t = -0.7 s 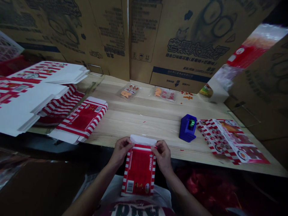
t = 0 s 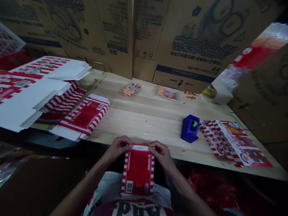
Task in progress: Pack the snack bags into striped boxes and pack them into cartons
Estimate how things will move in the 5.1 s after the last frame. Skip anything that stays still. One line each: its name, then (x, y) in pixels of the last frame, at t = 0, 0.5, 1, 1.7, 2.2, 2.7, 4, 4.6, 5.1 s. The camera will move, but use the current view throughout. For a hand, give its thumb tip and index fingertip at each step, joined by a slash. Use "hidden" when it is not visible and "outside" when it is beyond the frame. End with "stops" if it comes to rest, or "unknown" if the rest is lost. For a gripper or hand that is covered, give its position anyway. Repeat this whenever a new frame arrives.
red and white striped box: (138, 170) (139, 168) (139, 167) (145, 165) (145, 167) (145, 169) (154, 157) (194, 127) (252, 143)
left hand: (133, 145)/(133, 148) (133, 142)/(132, 144) (134, 145)/(133, 146) (138, 142)/(137, 143) (141, 143)/(139, 145) (142, 144)/(141, 145) (144, 158)/(150, 157) unknown
right hand: (150, 147)/(149, 149) (149, 144)/(151, 146) (151, 146)/(150, 147) (199, 136)/(198, 135) (198, 134)/(192, 134) (190, 141)/(189, 146) (167, 130)/(161, 142) (216, 132)/(212, 127) unknown

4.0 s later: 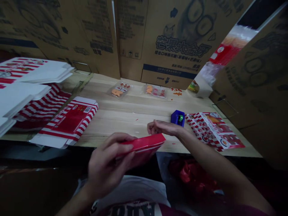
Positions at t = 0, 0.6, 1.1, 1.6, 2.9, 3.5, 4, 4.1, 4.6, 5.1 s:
red and white striped box: (140, 150) (173, 121) (224, 128) stops
red and white striped box: (70, 120) (70, 120) (68, 117) (64, 112) (131, 157) (132, 160) (132, 163) (132, 163) (132, 163) (140, 160)
right hand: (154, 125)/(150, 137) (197, 122)/(194, 118) unknown

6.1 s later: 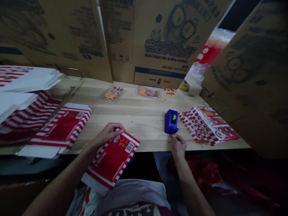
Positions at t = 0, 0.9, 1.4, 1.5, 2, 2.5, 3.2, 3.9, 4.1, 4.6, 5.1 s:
red and white striped box: (112, 160) (116, 164) (114, 143) (114, 143) (116, 138) (107, 139) (112, 139) (110, 138) (116, 141) (132, 160) (133, 168)
clear snack bag: (149, 92) (149, 92) (149, 92) (149, 92) (148, 97) (144, 119) (137, 132) hidden hidden hidden hidden
left hand: (125, 131)/(125, 134) (129, 142)/(130, 143) (93, 140)/(90, 138) (97, 146)/(93, 139) (118, 142)/(127, 134) (116, 145)/(110, 126) (123, 150)/(119, 127) (124, 143)/(114, 124) (126, 140)/(111, 123) (122, 148)/(121, 134) (124, 145)/(122, 145)
right hand: (173, 134)/(172, 137) (132, 152)/(126, 150) (140, 94)/(141, 96) (143, 91)/(144, 90) (141, 90)/(142, 90) (144, 104)/(139, 99) (140, 120)/(135, 119) (133, 135)/(138, 131) (132, 138)/(141, 140) (143, 139)/(143, 133) (141, 143)/(144, 137)

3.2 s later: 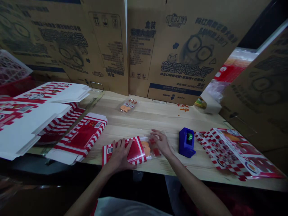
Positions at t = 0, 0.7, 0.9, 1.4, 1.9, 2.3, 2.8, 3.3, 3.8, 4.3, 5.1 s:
red and white striped box: (124, 152) (123, 151) (128, 155) (144, 180) (145, 191) (144, 195) (145, 194) (145, 192) (146, 193) (150, 193) (149, 194)
left hand: (134, 167)/(132, 140) (135, 158)/(127, 137) (139, 156)/(126, 136) (135, 165)/(134, 148) (137, 161)/(134, 161) (138, 163)/(138, 164) (139, 161)/(139, 163) (140, 161)/(136, 165) (140, 163)/(142, 163) (143, 162)/(141, 164) (143, 162)/(141, 164)
right hand: (153, 135)/(148, 133) (146, 152)/(152, 147) (145, 155)/(154, 158) (156, 158)/(156, 150) (154, 162)/(158, 155) (156, 164)/(154, 165) (155, 162)/(156, 165) (155, 165)/(155, 166) (157, 165)/(154, 168) (194, 148)/(194, 148) (190, 156)/(188, 160)

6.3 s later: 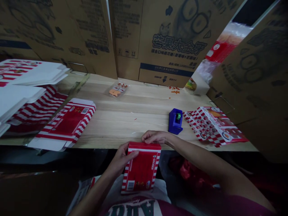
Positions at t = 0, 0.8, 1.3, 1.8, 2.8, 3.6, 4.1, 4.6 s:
red and white striped box: (141, 167) hidden hidden (228, 124) stops
red and white striped box: (67, 122) (67, 122) (70, 121) (111, 119) (131, 156) (134, 160) stops
left hand: (139, 150)/(139, 146) (95, 123)/(80, 109) (83, 122)/(66, 110) (116, 135)/(98, 108) (124, 135)/(122, 125) (127, 134)/(129, 132) (127, 139)/(128, 136) (128, 138)/(129, 140)

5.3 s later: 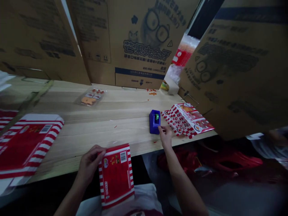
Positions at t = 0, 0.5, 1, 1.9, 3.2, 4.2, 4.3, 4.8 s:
red and white striped box: (116, 176) (114, 174) (93, 175) (90, 190) (100, 149) (86, 154) (88, 154) (92, 153)
clear snack bag: (92, 98) (92, 98) (92, 98) (92, 98) (96, 99) (125, 134) (123, 134) (122, 133)
left hand: (105, 153)/(107, 152) (104, 149)/(103, 145) (109, 141)/(108, 140) (109, 152)/(110, 151) (100, 159)/(107, 135) (99, 159)/(92, 137) (100, 160)/(94, 137) (102, 161)/(97, 138)

